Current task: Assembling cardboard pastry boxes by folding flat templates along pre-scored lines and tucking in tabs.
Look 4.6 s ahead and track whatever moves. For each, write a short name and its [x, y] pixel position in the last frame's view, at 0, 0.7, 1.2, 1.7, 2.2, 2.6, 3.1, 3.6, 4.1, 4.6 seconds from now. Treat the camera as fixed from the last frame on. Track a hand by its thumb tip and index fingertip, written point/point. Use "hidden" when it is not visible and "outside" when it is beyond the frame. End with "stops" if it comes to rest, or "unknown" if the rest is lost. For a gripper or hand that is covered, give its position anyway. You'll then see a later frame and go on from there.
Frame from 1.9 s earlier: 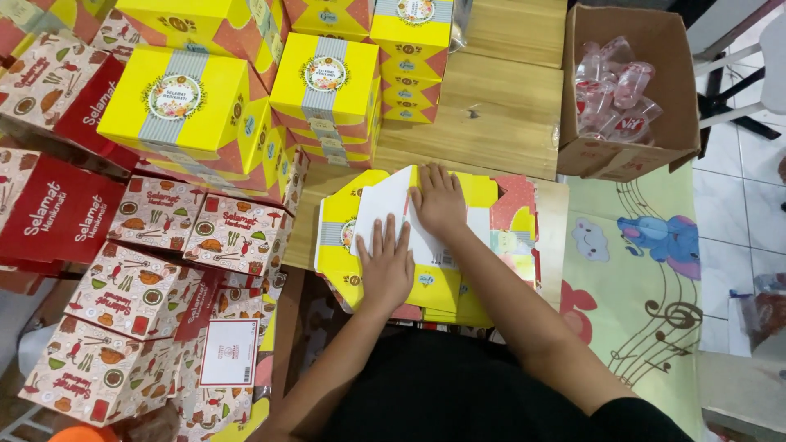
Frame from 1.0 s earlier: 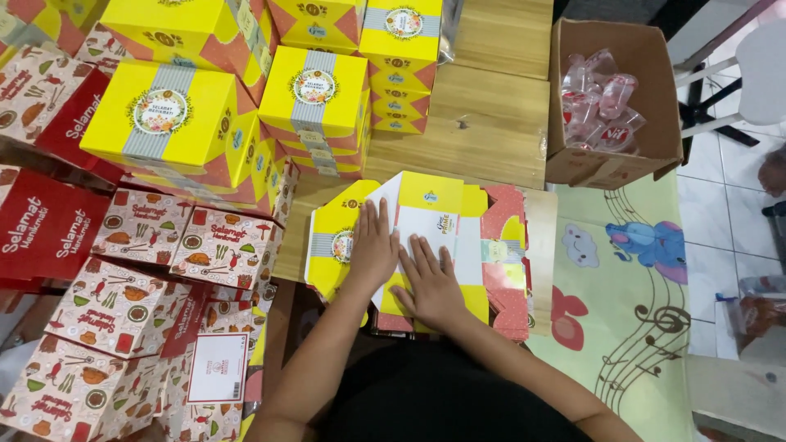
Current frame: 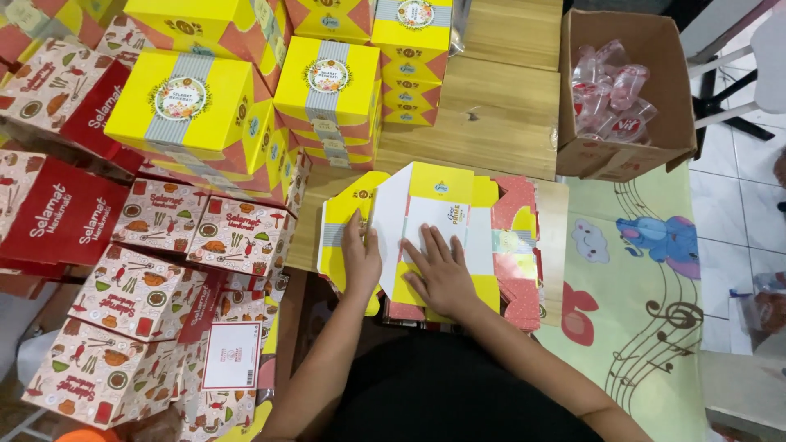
yellow and pink pastry box: [435, 237] [437, 235] [451, 234] [443, 232] [454, 228] [454, 229] [450, 238] [454, 239] [449, 236] [430, 226]
left hand: [370, 231]/[357, 211] [372, 240]/[370, 234] [371, 241]/[370, 234] [370, 234]/[362, 218] [480, 227]/[489, 205] [474, 243]/[485, 212] [451, 210]/[442, 186] [454, 200]/[445, 177] [455, 276]/[424, 222] [361, 252]/[339, 230]
right hand: [407, 273]/[404, 241] [401, 263]/[404, 255] [523, 260]/[511, 234] [491, 250]/[498, 229] [488, 247]/[493, 223] [488, 243]/[484, 225] [456, 263]/[456, 233] [458, 263]/[458, 233] [464, 258]/[462, 229] [489, 267]/[477, 235]

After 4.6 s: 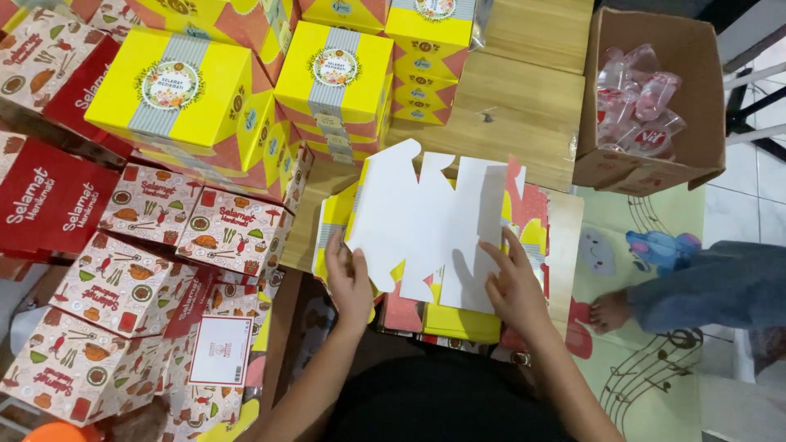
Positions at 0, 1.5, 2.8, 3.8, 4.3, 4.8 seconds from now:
yellow and pink pastry box: [432, 231] [459, 225] stops
left hand: [359, 253]/[337, 229] [384, 236]/[374, 210] [394, 195]/[389, 196] [409, 207]/[406, 183] [412, 215]/[404, 194] [412, 176]/[415, 171]
right hand: [491, 277]/[480, 243] [542, 253]/[558, 248] [463, 253]/[473, 223] [431, 267]/[435, 247] [423, 253]/[452, 207] [421, 254]/[454, 206]

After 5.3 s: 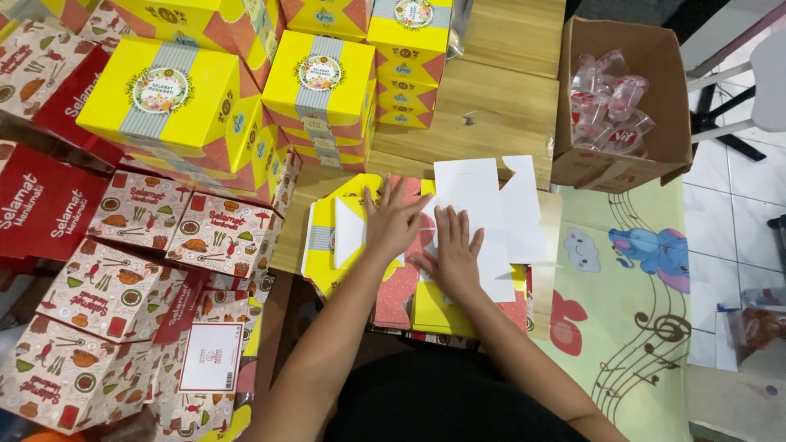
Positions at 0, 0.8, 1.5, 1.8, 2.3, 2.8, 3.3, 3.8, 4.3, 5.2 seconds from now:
yellow and pink pastry box: [445, 228] [443, 225] [414, 226] [414, 223] [414, 221] [414, 221] [409, 220] stops
left hand: [420, 212]/[431, 198] [353, 213]/[341, 190] [421, 280]/[428, 264] [426, 299]/[437, 278] [440, 259]/[460, 228] [489, 253]/[476, 214] [480, 250]/[474, 206] [479, 253]/[459, 204] [438, 241]/[448, 196] [440, 238]/[442, 202]
right hand: [408, 254]/[436, 207] [452, 297]/[457, 245] [492, 274]/[509, 243] [495, 269]/[509, 233] [486, 256]/[503, 227] [505, 260]/[499, 230] [486, 190]/[515, 157] [483, 224]/[476, 203] [469, 202]/[477, 202] [448, 206]/[444, 201]

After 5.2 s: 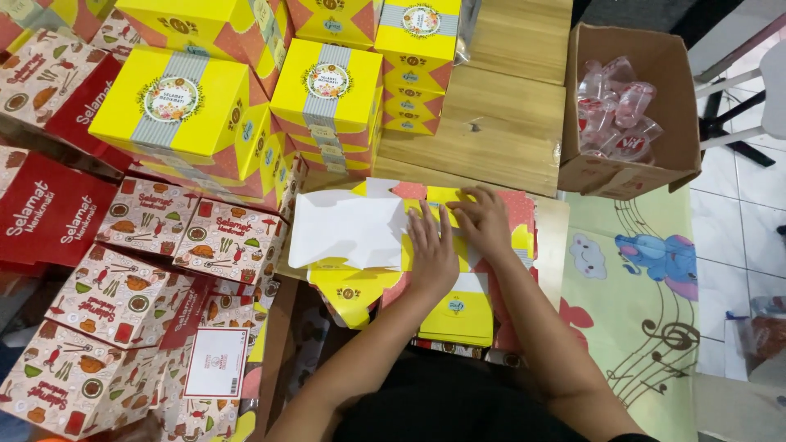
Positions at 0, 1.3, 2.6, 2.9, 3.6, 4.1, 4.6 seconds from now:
yellow and pink pastry box: [411, 230] [417, 229] [416, 217] [415, 217] [416, 210] [441, 213] [444, 210]
left hand: [445, 245]/[447, 208] [432, 258]/[440, 226] [424, 265]/[445, 253] [381, 256]/[392, 253] [430, 266]/[435, 260] [430, 284]/[439, 282] [457, 282]/[444, 248]
right hand: [453, 212]/[449, 208] [492, 273]/[518, 233] [451, 258]/[451, 250] [458, 259]/[457, 262] [449, 260]/[451, 266] [498, 247]/[509, 229] [495, 276]/[485, 273]

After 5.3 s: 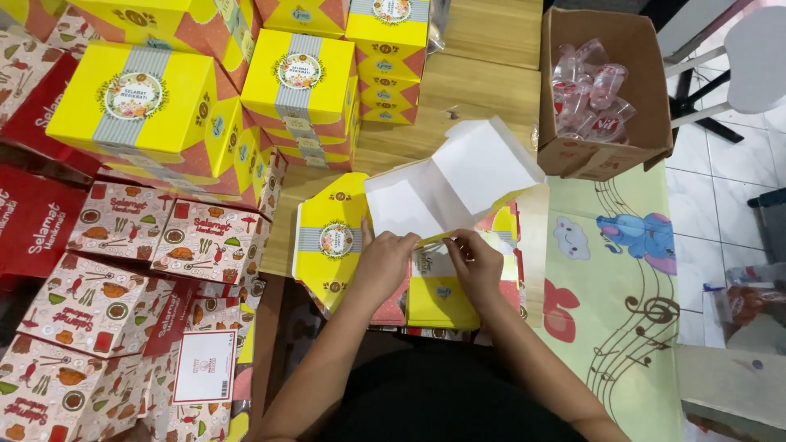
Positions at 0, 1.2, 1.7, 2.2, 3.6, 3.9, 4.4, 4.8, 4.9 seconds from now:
yellow and pink pastry box: [442, 196] [441, 194] [441, 196] [433, 205] [420, 228] [423, 235] [417, 216] stops
left hand: [409, 245]/[417, 246] [408, 252]/[415, 245] [412, 246]/[423, 241] [374, 224]/[367, 201] [374, 245]/[377, 200] [388, 264]/[381, 212] [376, 230]/[385, 204] [361, 243]/[371, 211] [370, 253]/[366, 226]
right hand: [449, 241]/[451, 236] [433, 241]/[442, 244] [434, 245]/[432, 245] [448, 252]/[446, 254] [467, 237]/[463, 198] [458, 253]/[461, 216] [449, 227]/[446, 205] [469, 245]/[455, 217] [460, 252]/[460, 232]

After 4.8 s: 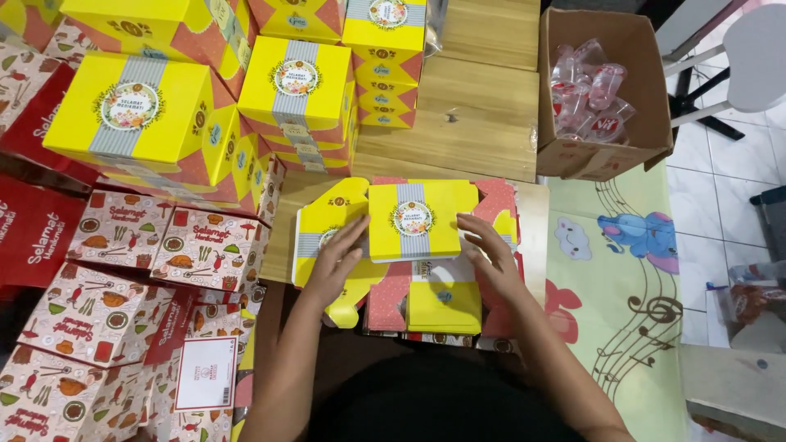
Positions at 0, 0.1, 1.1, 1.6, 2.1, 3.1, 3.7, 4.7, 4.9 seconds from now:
yellow and pink pastry box: [414, 222] [415, 222] [415, 225] [393, 240] [254, 260] [189, 245] stops
flat yellow and pink box template: [415, 264] [415, 264] [415, 264] [415, 264] [415, 264] [415, 264] [415, 264] [414, 246] [413, 247]
left hand: [361, 246]/[370, 214] [370, 257]/[365, 229] [376, 262]/[379, 256] [361, 265]/[343, 243] [261, 296]/[215, 274] [210, 272]/[164, 274] [281, 278]/[221, 289] [382, 267]/[367, 235] [382, 267]/[367, 236]
right hand: [469, 249]/[455, 220] [460, 255]/[460, 235] [455, 254]/[452, 251] [431, 275]/[439, 266] [414, 277]/[417, 264] [475, 257]/[472, 246] [502, 247]/[509, 224] [492, 225]/[512, 207] [500, 217]/[516, 198]

